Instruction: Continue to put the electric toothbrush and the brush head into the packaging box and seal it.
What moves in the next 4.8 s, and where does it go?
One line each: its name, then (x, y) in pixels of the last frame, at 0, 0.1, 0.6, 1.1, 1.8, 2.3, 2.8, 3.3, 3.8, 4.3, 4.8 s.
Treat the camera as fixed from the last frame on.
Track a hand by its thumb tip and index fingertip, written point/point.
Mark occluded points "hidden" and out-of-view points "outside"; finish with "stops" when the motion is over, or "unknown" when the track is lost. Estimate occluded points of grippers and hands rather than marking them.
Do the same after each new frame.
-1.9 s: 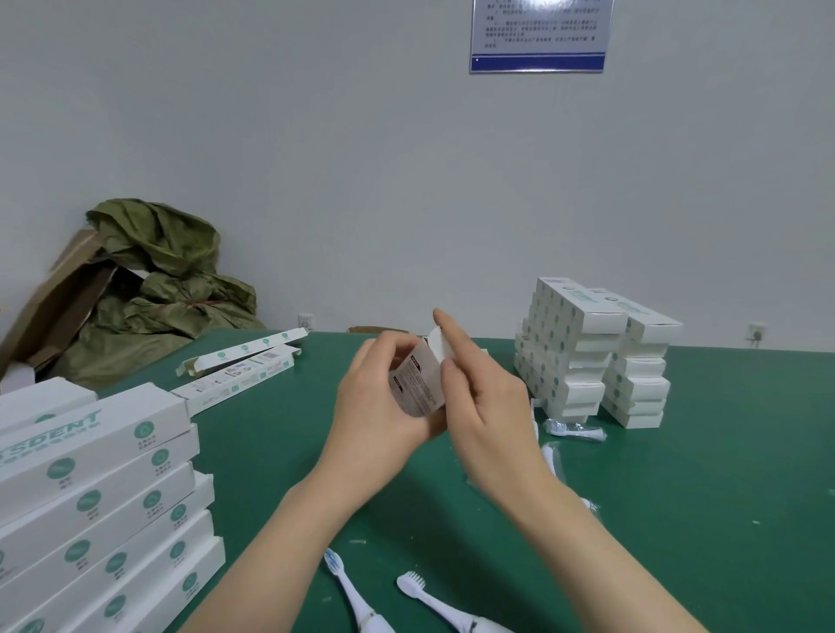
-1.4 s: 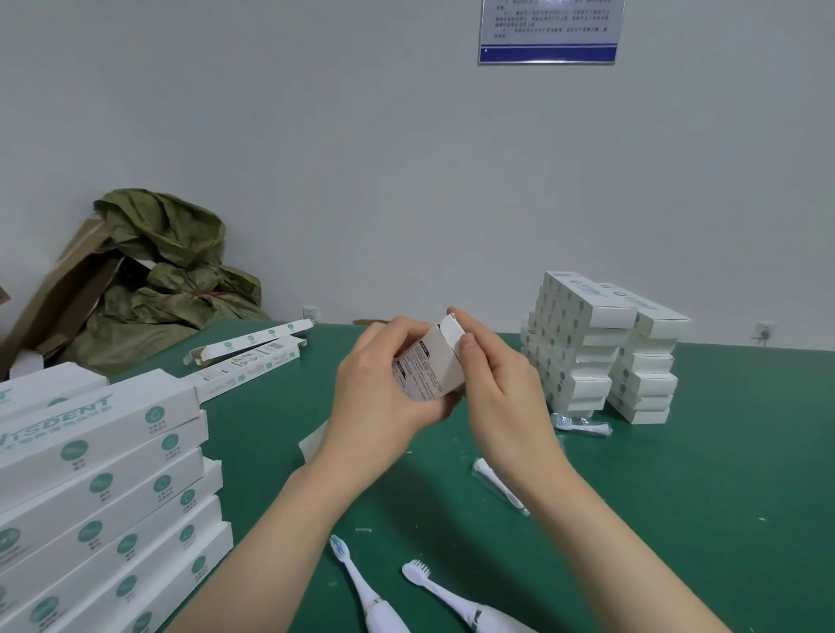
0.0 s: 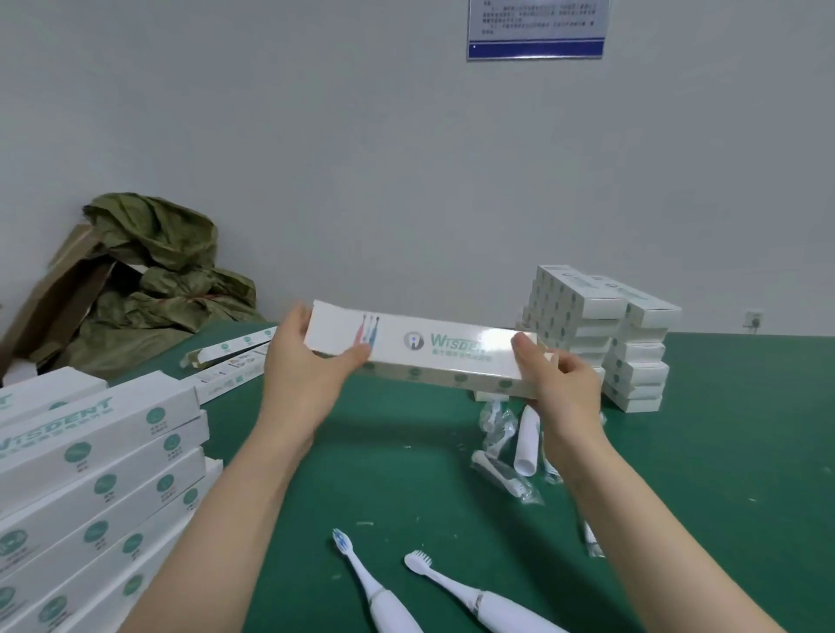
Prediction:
white Wisdent toothbrush packaging box: (428, 350) (425, 352) (399, 355) (435, 338) (407, 341) (412, 321) (421, 363) (445, 358) (399, 386) (428, 382) (361, 413)
white electric toothbrush: (493, 610) (493, 610) (493, 610) (493, 610) (493, 610) (493, 610) (493, 610) (493, 610) (493, 610) (493, 610) outside
left hand: (370, 343)/(340, 309) (374, 349)/(318, 310) (365, 310)/(353, 280) (478, 336)/(450, 282) (473, 356)/(430, 306) (480, 341)/(408, 282) (415, 293)/(391, 257) (405, 371)/(364, 288) (442, 387)/(483, 346) (485, 383)/(476, 340) (395, 336)/(386, 312)
right hand: (512, 335)/(518, 350) (507, 330)/(522, 341) (467, 378)/(460, 387) (480, 287)/(441, 252) (443, 318)/(432, 262) (504, 278)/(475, 252) (438, 408)/(437, 439) (491, 340)/(510, 337) (499, 330)/(485, 356) (471, 338)/(447, 348) outside

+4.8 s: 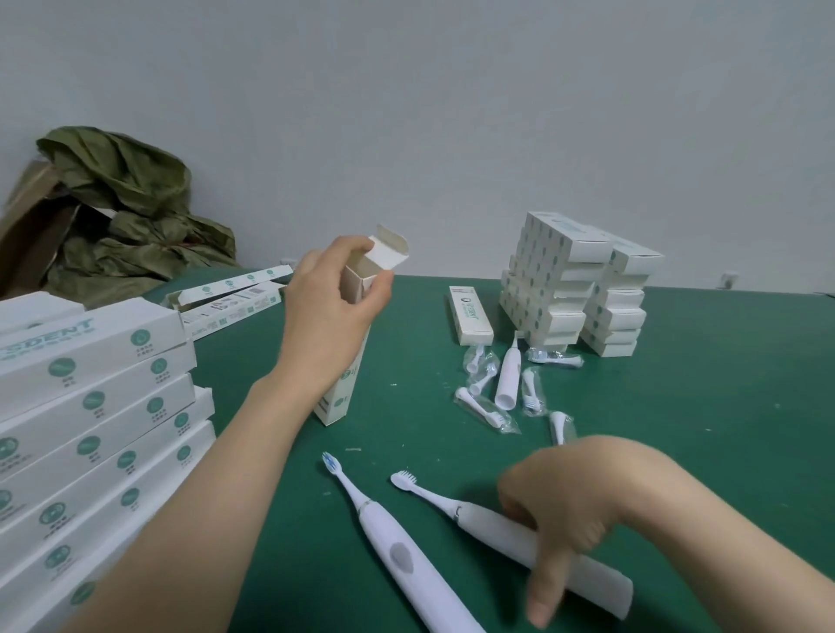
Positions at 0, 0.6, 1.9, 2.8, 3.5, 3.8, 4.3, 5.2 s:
white Wisdent toothbrush packaging box: (350, 342) (359, 345) (393, 357) (408, 363) (406, 359) stops
white electric toothbrush: (511, 539) (510, 363) (402, 276) hidden hidden hidden (426, 289) (432, 291)
brush head in clear wrapper: (485, 410) (485, 410) (485, 410) (478, 199) (436, 254) (409, 249) hidden hidden
brush head in clear wrapper: (483, 376) (483, 376) (483, 376) (483, 376) (483, 376) (483, 376) (483, 376) (518, 251)
left hand: (384, 266)/(375, 242) (400, 289)/(395, 259) (427, 276)/(418, 252) (469, 291)/(444, 254) (478, 305)/(446, 239) (461, 294)/(429, 268) (465, 301)/(433, 239) (470, 303)/(439, 243)
right hand: (525, 623)/(548, 542) (533, 329)/(532, 307) (510, 337)/(507, 345) (457, 202)/(459, 213) (455, 226)/(439, 216) (432, 223)/(400, 188) (465, 230)/(425, 231) (513, 245)/(526, 236)

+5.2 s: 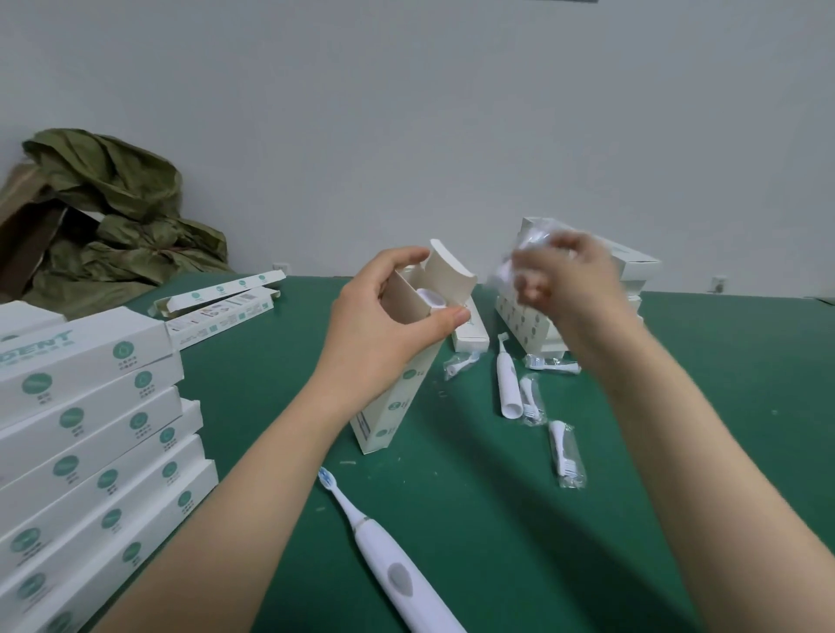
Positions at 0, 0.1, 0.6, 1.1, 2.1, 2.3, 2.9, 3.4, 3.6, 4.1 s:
white Wisdent toothbrush packaging box: (402, 365) (406, 367) (414, 374) (411, 377) (427, 328) (430, 326) (433, 338) (408, 351) (391, 353) (401, 325)
brush head in clear wrapper: (519, 258) (547, 213) (489, 259) (440, 284) hidden hidden hidden hidden hidden hidden
left hand: (469, 312)/(437, 250) (477, 318)/(444, 257) (498, 328)/(465, 261) (479, 323)/(447, 256) (457, 301)/(449, 276) (458, 298)/(451, 286) (471, 363)/(439, 320) (444, 368)/(430, 307) (425, 372)/(420, 301) (386, 360)/(404, 299)
right hand: (512, 252)/(525, 242) (540, 195)/(551, 185) (484, 259)/(500, 230) (444, 279)/(424, 248) (463, 251)/(420, 285) (453, 271)/(421, 261) (475, 278)/(444, 245) (470, 299)/(460, 259) (455, 315)/(460, 266) (434, 373)/(449, 332)

